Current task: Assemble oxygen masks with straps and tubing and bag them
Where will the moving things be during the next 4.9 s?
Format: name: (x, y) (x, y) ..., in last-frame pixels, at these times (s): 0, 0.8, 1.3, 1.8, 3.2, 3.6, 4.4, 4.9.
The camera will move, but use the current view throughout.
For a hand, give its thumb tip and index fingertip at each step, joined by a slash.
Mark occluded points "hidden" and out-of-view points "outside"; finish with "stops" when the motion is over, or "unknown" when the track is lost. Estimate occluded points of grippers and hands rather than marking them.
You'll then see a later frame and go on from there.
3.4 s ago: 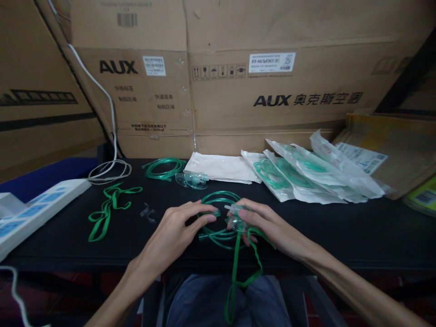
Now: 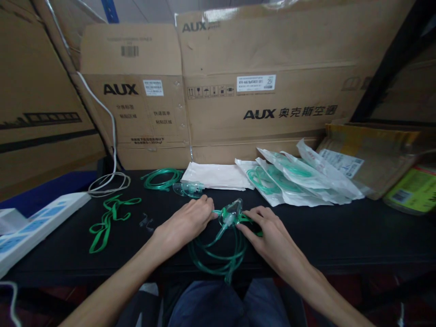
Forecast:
clear oxygen mask with green strap: (232, 213) (242, 198) (251, 191) (254, 192) (258, 197) (267, 203) (308, 236) (304, 234)
coiled green oxygen tubing: (218, 245) (237, 224) (239, 213) (241, 217) (245, 226) (252, 235) (286, 279) (277, 275)
white and clear packaging bag: (216, 174) (216, 174) (216, 174) (216, 174) (218, 173) (208, 165) (234, 198) (232, 200)
left hand: (214, 216)/(212, 212) (226, 202)/(227, 200) (226, 189)/(229, 186) (230, 195)/(233, 190) (222, 180)/(222, 183) (204, 170)/(207, 169) (234, 239)/(240, 225) (220, 241)/(235, 225)
right hand: (240, 225)/(239, 217) (231, 202)/(234, 188) (238, 192)/(237, 188) (240, 192)/(236, 194) (243, 201)/(240, 203) (254, 205)/(248, 207) (291, 239)/(275, 234) (283, 233)/(271, 232)

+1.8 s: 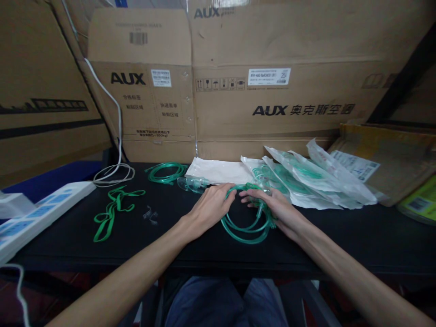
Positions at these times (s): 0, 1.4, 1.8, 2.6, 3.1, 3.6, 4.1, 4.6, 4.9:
clear oxygen mask with green strap: (262, 191) (266, 196) (275, 203) (319, 240) (314, 238) (311, 236) (311, 234) (285, 214) (275, 211)
coiled green oxygen tubing: (246, 215) (250, 225) (258, 235) (293, 283) (283, 277) (284, 281) (279, 269) (258, 243) (256, 246)
white and clear packaging bag: (220, 170) (224, 169) (215, 161) (241, 196) (239, 197) (239, 197) (232, 195) (231, 195) (227, 192)
left hand: (236, 193)/(239, 188) (227, 176)/(227, 179) (210, 165)/(213, 164) (239, 237)/(245, 223) (224, 239)/(240, 223) (233, 229)/(235, 233) (234, 220)/(237, 217) (245, 210)/(243, 207) (248, 205)/(247, 201)
right hand: (246, 190)/(242, 192) (250, 199)/(247, 202) (261, 205)/(255, 206) (301, 242)/(282, 235) (292, 235)/(278, 233) (292, 237)/(281, 237) (292, 234)/(291, 244) (266, 216)/(274, 215) (258, 219)/(263, 212)

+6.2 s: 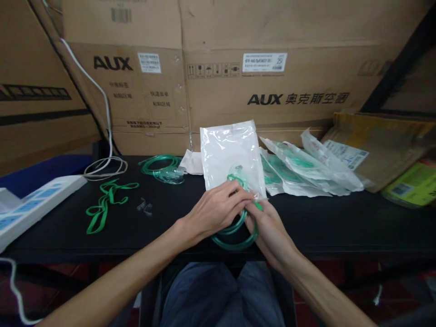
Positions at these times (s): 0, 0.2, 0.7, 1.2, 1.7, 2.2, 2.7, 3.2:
clear oxygen mask with green strap: (238, 179) (232, 175) (232, 177) (228, 178) (222, 177) (225, 170) (240, 163) (230, 153)
coiled green oxygen tubing: (234, 223) (234, 219) (236, 220) (232, 215) (233, 200) (235, 187) (236, 179) (234, 169)
white and clear packaging bag: (231, 161) (223, 166) (232, 173) (228, 181) (226, 180) (231, 174) (238, 177) (235, 171)
left hand: (246, 201)/(250, 198) (242, 194)/(246, 192) (245, 202)/(248, 199) (242, 196)/(245, 194) (241, 199)/(243, 195) (243, 202)/(246, 196) (246, 204)/(250, 202) (229, 168)/(236, 176)
right hand: (239, 197)/(240, 187) (241, 195)/(241, 190) (242, 202)/(245, 196) (243, 201)/(231, 201) (240, 210)/(236, 205) (239, 199)/(240, 200) (233, 183)/(234, 185) (239, 173)/(236, 177)

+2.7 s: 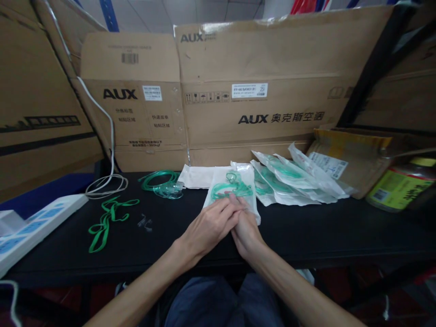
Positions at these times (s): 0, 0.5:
clear oxygen mask with green strap: (233, 178) (224, 169)
coiled green oxygen tubing: (230, 193) (228, 183)
left hand: (240, 216)/(244, 214) (224, 183)/(231, 189)
right hand: (228, 197)/(229, 198) (233, 188)/(231, 191)

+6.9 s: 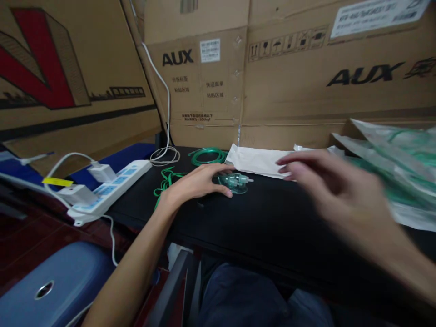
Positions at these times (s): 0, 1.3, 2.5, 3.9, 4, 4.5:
clear oxygen mask without strap: (235, 183) (277, 224) (292, 208) (289, 206) (287, 203) (288, 187)
small metal nose clip: hidden hidden (280, 206) (273, 199) (276, 197) (278, 177)
left hand: (233, 193)/(237, 170) (221, 205)/(221, 211) (282, 211)/(282, 201) (280, 201)/(278, 198) (279, 195)/(271, 190) (284, 179)/(275, 185)
right hand: (269, 170)/(264, 166) (276, 232)/(266, 210) (286, 213)/(281, 202) (288, 213)/(281, 198) (287, 209)/(283, 194) (296, 188)/(292, 177)

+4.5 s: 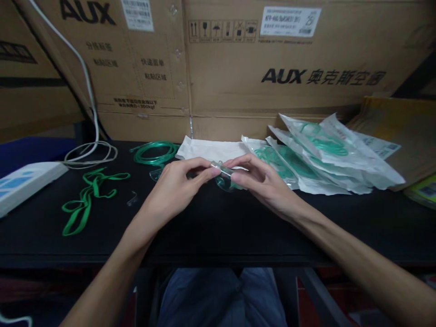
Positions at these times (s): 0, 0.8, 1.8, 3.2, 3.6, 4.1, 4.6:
clear oxygen mask without strap: (228, 178) (232, 185) (239, 189) (236, 185) (235, 187) (228, 181) (222, 177)
small metal nose clip: (219, 169) (227, 171) (231, 182) (224, 179) (227, 184) (222, 169) (224, 166)
left hand: (223, 171)/(218, 177) (226, 174)/(220, 188) (231, 187)/(227, 192) (226, 179)/(222, 192) (227, 182)/(224, 196) (221, 174)/(220, 167) (217, 171)/(214, 174)
right hand: (232, 178)/(231, 167) (237, 177)/(231, 181) (236, 181)/(234, 185) (220, 194)/(221, 173) (222, 197)/(218, 178) (228, 185)/(222, 172) (224, 192)/(227, 167)

